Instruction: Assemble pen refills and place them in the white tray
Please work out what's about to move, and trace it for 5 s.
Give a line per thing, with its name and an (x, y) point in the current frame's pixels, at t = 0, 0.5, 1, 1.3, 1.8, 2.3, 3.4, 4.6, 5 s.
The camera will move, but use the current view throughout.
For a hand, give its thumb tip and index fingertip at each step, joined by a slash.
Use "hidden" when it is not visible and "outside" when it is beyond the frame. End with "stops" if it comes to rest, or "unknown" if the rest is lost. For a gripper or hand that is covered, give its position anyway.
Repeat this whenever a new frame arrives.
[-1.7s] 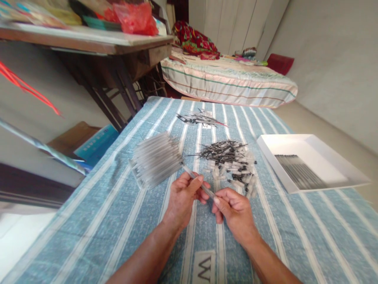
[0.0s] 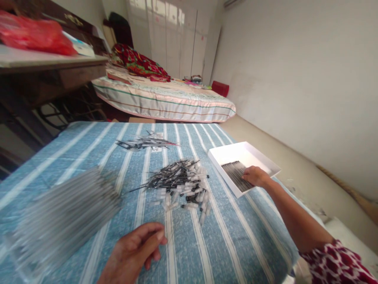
translucent pen barrel: hidden hidden hidden hidden (131, 230) (129, 238) (134, 243) (137, 237) (141, 235)
black pen refill: hidden hidden hidden hidden hidden (180, 181) (157, 222) hidden hidden
black pen end plug: hidden hidden hidden hidden hidden hidden hidden (188, 206) (178, 209)
left hand: (165, 231)/(167, 231) (157, 232)/(157, 233) (97, 236)/(101, 232) (103, 239)/(106, 243) (127, 235)/(131, 238) (139, 234)/(148, 227) (147, 241)/(154, 238) (143, 241)/(149, 224) (147, 238)/(154, 222)
right hand: (243, 177)/(244, 179) (238, 176)/(242, 181) (188, 211)/(194, 220) (188, 212)/(193, 221) (190, 192)/(190, 194) (185, 185)/(187, 187) (170, 215)/(172, 218) (193, 206)/(192, 210) (182, 211)/(183, 214)

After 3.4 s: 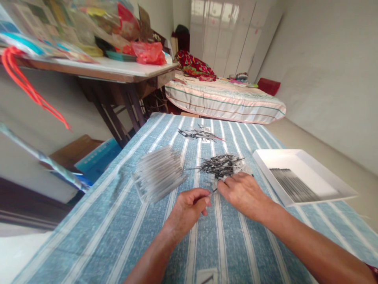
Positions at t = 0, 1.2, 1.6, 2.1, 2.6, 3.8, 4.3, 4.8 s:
translucent pen barrel: (201, 198) (206, 194) (207, 194) (206, 195) (209, 198) (208, 198) (205, 195) (202, 197)
black pen end plug: hidden (233, 190) (224, 190) (223, 189) (227, 193) (227, 188) (215, 193) (225, 186)
left hand: (210, 200)/(214, 201) (211, 198)/(213, 189) (212, 198)/(215, 189) (213, 199)/(216, 189) (216, 203)/(219, 192) (216, 202)/(218, 194) (219, 202)/(214, 191) (214, 202)/(212, 196)
right hand: (224, 189)/(225, 193) (238, 191)/(236, 194) (228, 192)/(227, 195) (226, 193)/(227, 196) (229, 194)/(227, 196) (228, 190)/(229, 193) (217, 193)/(218, 195) (226, 185)/(226, 186)

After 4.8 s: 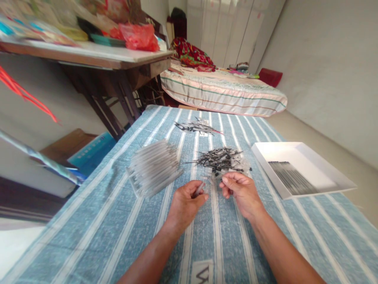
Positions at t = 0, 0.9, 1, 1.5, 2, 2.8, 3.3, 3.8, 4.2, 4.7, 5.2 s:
translucent pen barrel: (198, 191) (202, 194) (202, 195) (203, 195) (204, 197) (208, 201) (210, 203) (211, 203) (212, 204) (216, 201) (211, 205)
black pen end plug: (221, 180) (212, 186) (212, 186) (212, 189) (212, 193) hidden hidden hidden hidden hidden hidden
left hand: (209, 197)/(208, 190) (212, 196)/(215, 201) (212, 196)/(215, 201) (212, 197)/(215, 205) (212, 200)/(214, 211) (213, 205)/(217, 214) (215, 206)/(218, 216) (216, 208)/(217, 218) (215, 208)/(216, 219) (212, 206)/(214, 213) (213, 206)/(211, 212)
right hand: (223, 179)/(223, 180) (214, 186)/(213, 186) (214, 186)/(214, 187) (214, 189)/(213, 189) (214, 192)/(214, 194) (217, 197)/(217, 202) (217, 194)/(223, 209) (217, 194)/(223, 207) (217, 196)/(225, 208) (216, 194)/(224, 209) (227, 185)/(234, 199)

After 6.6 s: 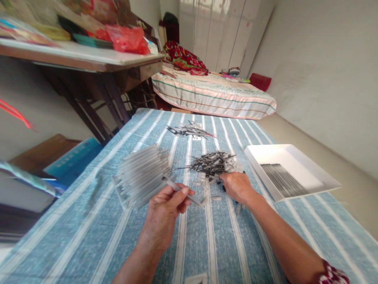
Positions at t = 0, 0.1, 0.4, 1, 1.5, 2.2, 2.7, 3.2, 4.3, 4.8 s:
translucent pen barrel: (182, 192) (182, 192) (180, 191) (178, 192) (180, 193) (187, 197) (189, 195) (224, 178) (285, 175) hidden
clear pen cap: hidden hidden (206, 198) (213, 203) (215, 201) (203, 206) (205, 204) hidden hidden hidden
left hand: (189, 189)/(187, 191) (188, 189)/(186, 190) (185, 188)/(182, 190) (183, 187)/(180, 189) (184, 188)/(181, 189) (190, 192)/(188, 194) (193, 192)/(192, 194) (208, 197)/(203, 190) (211, 202)/(210, 203) (209, 205)/(209, 208)
right hand: (226, 182)/(224, 183) (226, 182)/(224, 184) (213, 201)/(212, 207) (208, 209)/(211, 206) (215, 206)/(216, 203) (206, 211)/(208, 209) (202, 208)/(206, 209) (239, 191)/(235, 193) (288, 179)/(287, 180) (277, 175)/(281, 182)

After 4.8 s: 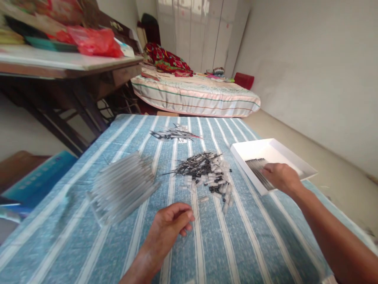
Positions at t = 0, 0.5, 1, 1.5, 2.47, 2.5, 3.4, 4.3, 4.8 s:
translucent pen barrel: hidden hidden hidden (148, 195) (162, 201) (162, 200) (166, 207) (161, 206) (171, 204)
black pen refill: hidden hidden hidden hidden (187, 175) (185, 175) (177, 198) hidden hidden
left hand: (193, 212)/(194, 214) (168, 202)/(169, 202) (166, 205)/(169, 207) (144, 203)/(146, 201) (163, 203)/(164, 207) (164, 204)/(165, 208) (173, 207)/(174, 209) (172, 207)/(169, 204) (178, 211)/(180, 194)
right hand: (260, 171)/(265, 177) (213, 197)/(215, 200) (195, 192)/(197, 195) (188, 191)/(191, 193) (191, 178)/(190, 178) (191, 177)/(190, 178) (184, 194)/(186, 196) (203, 189)/(194, 186) (210, 191)/(213, 193)

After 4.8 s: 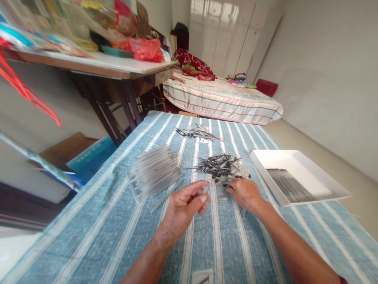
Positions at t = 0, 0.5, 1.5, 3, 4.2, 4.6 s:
translucent pen barrel: (200, 192) (203, 195) (207, 199) (211, 206) stops
black pen end plug: (226, 185) (223, 186) (216, 192) hidden hidden hidden
left hand: (206, 198)/(208, 185) (211, 202)/(213, 189) (214, 204)/(216, 195) (217, 212)/(220, 211) (216, 215)/(219, 216) (214, 211)/(219, 212)
right hand: (229, 189)/(231, 192) (225, 187)/(225, 187) (219, 192)/(220, 191) (219, 197)/(225, 212) (219, 201)/(226, 213) (220, 198)/(228, 212)

